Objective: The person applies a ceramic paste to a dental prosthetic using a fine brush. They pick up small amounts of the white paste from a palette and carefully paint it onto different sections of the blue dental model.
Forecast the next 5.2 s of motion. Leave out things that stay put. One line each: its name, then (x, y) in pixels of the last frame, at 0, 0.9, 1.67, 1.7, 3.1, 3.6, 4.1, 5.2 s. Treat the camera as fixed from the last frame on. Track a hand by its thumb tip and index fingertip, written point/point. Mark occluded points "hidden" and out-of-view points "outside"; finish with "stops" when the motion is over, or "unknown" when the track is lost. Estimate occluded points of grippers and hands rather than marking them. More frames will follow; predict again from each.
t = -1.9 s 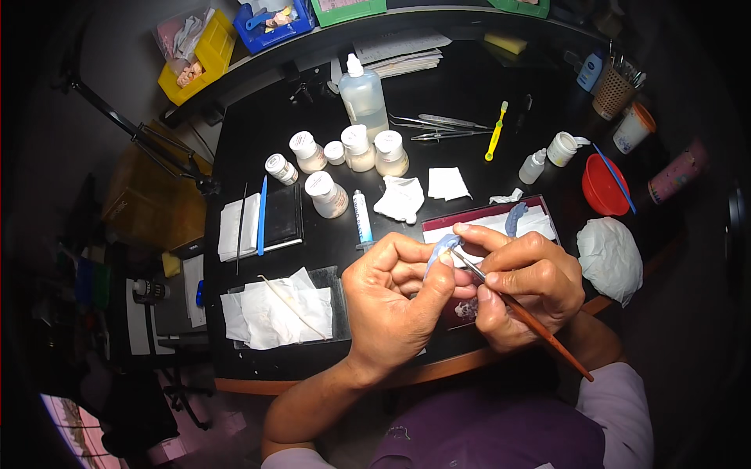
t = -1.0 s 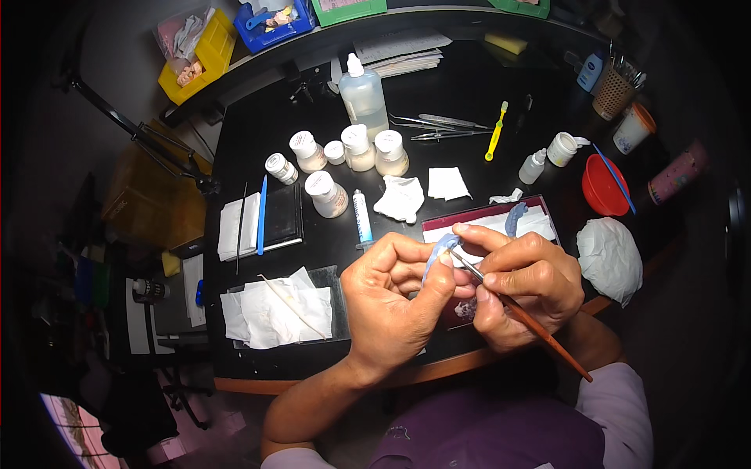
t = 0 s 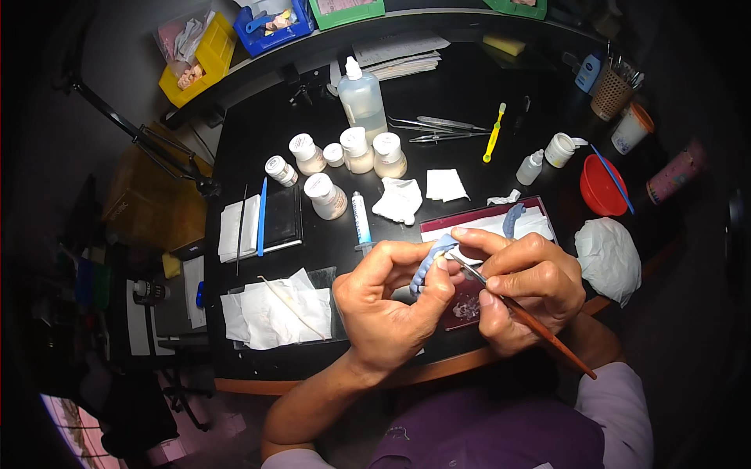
fine brush with wooden handle: (523, 315) (522, 317) (655, 178) (655, 178) (546, 344) (563, 321) (540, 312) (539, 281)
left hand: (445, 264)/(436, 253) (447, 264)/(437, 255) (432, 255)/(435, 244) (442, 256)/(444, 243) (435, 266)/(428, 247) (443, 271)/(437, 253) (445, 266)/(437, 255) (448, 266)/(444, 251)
right hand: (491, 285)/(493, 281) (488, 286)/(492, 281) (612, 170)/(614, 169) (618, 171)/(619, 170) (503, 332)/(507, 327) (518, 306)/(513, 297) (498, 286)/(495, 279) (522, 272)/(511, 252)

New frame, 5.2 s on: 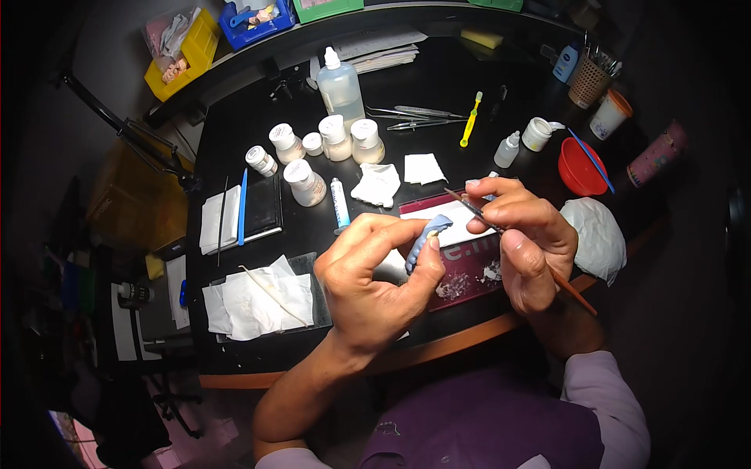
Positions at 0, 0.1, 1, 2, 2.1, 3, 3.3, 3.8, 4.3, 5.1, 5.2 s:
blue dental model with white crown: (424, 236) (423, 237) hidden (443, 224) (445, 224) (440, 256) (441, 250) (428, 248) (431, 249) (423, 241) (424, 244)
fine brush with wooden handle: (522, 250) (529, 261) (529, 282) (522, 252) (518, 252) (511, 262) (505, 266) (504, 270) (504, 270) (489, 280) (495, 286)
right hand: (504, 243)/(491, 221) (493, 248)/(491, 233) (477, 259)/(484, 253) (481, 227)/(483, 214) (474, 228)/(480, 212) (463, 233)/(473, 216) (466, 231)/(479, 215) (463, 239)/(478, 221) (463, 239)/(477, 217) (455, 255)/(467, 237) (461, 257)/(471, 238)

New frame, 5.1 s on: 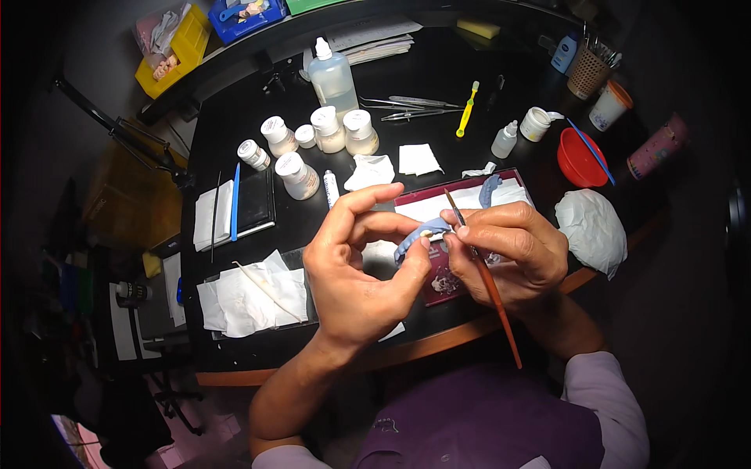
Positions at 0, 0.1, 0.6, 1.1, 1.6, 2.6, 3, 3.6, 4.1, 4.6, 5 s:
fine brush with wooden handle: (485, 274) (492, 281) (520, 312) (518, 291) (508, 298) stops
right hand: (450, 248)/(461, 229) (456, 250)/(466, 231) (476, 290)/(477, 288) (472, 264)/(479, 257) (462, 270)/(473, 268) stops

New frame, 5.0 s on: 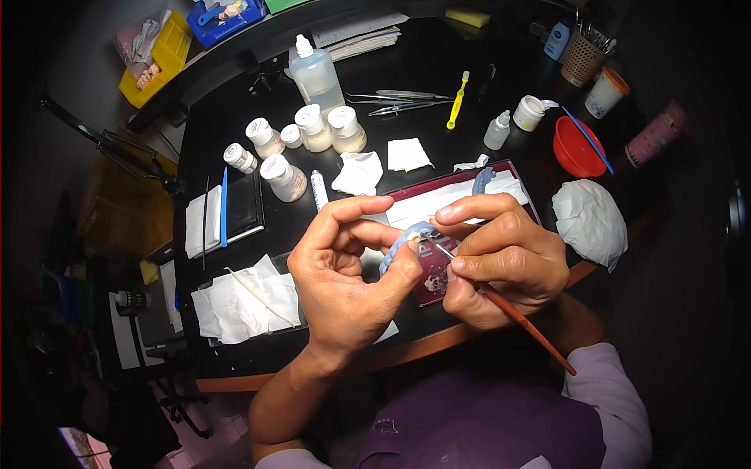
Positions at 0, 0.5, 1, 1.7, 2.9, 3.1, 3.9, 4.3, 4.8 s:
blue dental model with white crown: (401, 239) (402, 240) (402, 239) (409, 232) (414, 232) (415, 231) (405, 238) (418, 230) (403, 239)
left hand: (413, 251)/(385, 200) (411, 248)/(384, 202) (412, 249)/(383, 203) (408, 246)/(386, 204) (408, 244)/(391, 206) (410, 245)/(391, 207) (414, 247)/(390, 211) (403, 239)/(392, 208) (416, 243)/(392, 211)

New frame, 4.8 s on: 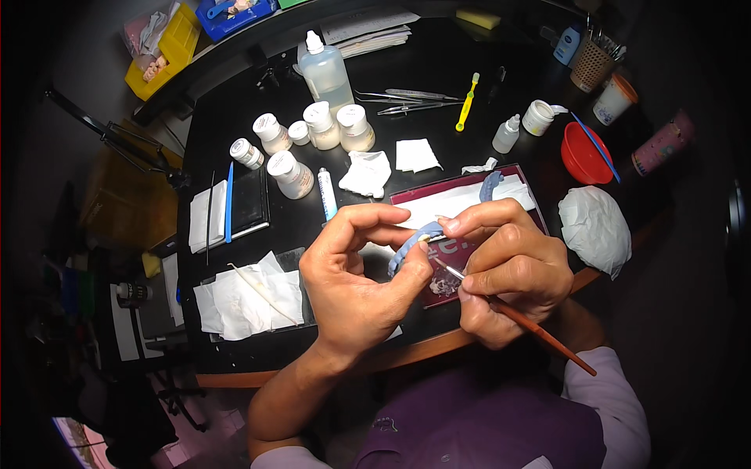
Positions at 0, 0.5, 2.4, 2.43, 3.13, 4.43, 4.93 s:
blue dental model with white crown: (412, 240) (415, 247) (415, 242) (415, 242) (424, 234) stops

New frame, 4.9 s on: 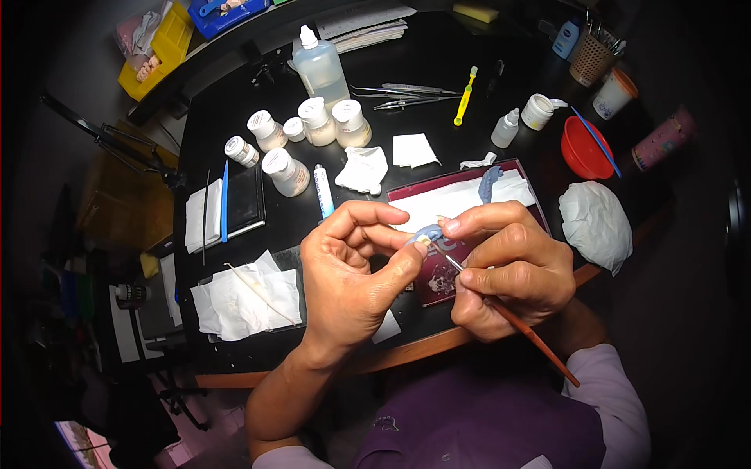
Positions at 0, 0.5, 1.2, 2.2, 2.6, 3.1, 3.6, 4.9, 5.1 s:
blue dental model with white crown: (425, 234) (417, 239) (426, 234) (412, 246) (357, 203) (286, 173) (322, 178) (365, 170) (363, 177)
fine brush with wooden handle: (508, 315) (506, 311) (506, 310) (512, 308) (582, 239) (454, 358) (486, 310) (487, 207) (458, 224)
small white tissue square: (386, 326) (386, 326) (386, 326) (386, 326) (386, 326) (373, 338) (421, 281) (390, 156) (368, 186)
left hand: (418, 250)/(403, 218) (423, 253)/(401, 223) (422, 252)/(403, 227) (422, 252)/(401, 228) (368, 210)/(343, 178) (302, 168)/(270, 149) (337, 180)/(307, 150) (361, 190)/(337, 155) (360, 191)/(339, 158)
right hand: (459, 275)/(470, 279) (459, 273)/(468, 275) (459, 274)/(468, 275) (461, 274)/(474, 278) (544, 203)/(561, 187) (421, 342)/(418, 336) (437, 274)/(452, 282) (414, 154)/(451, 166) (394, 185)/(421, 191)

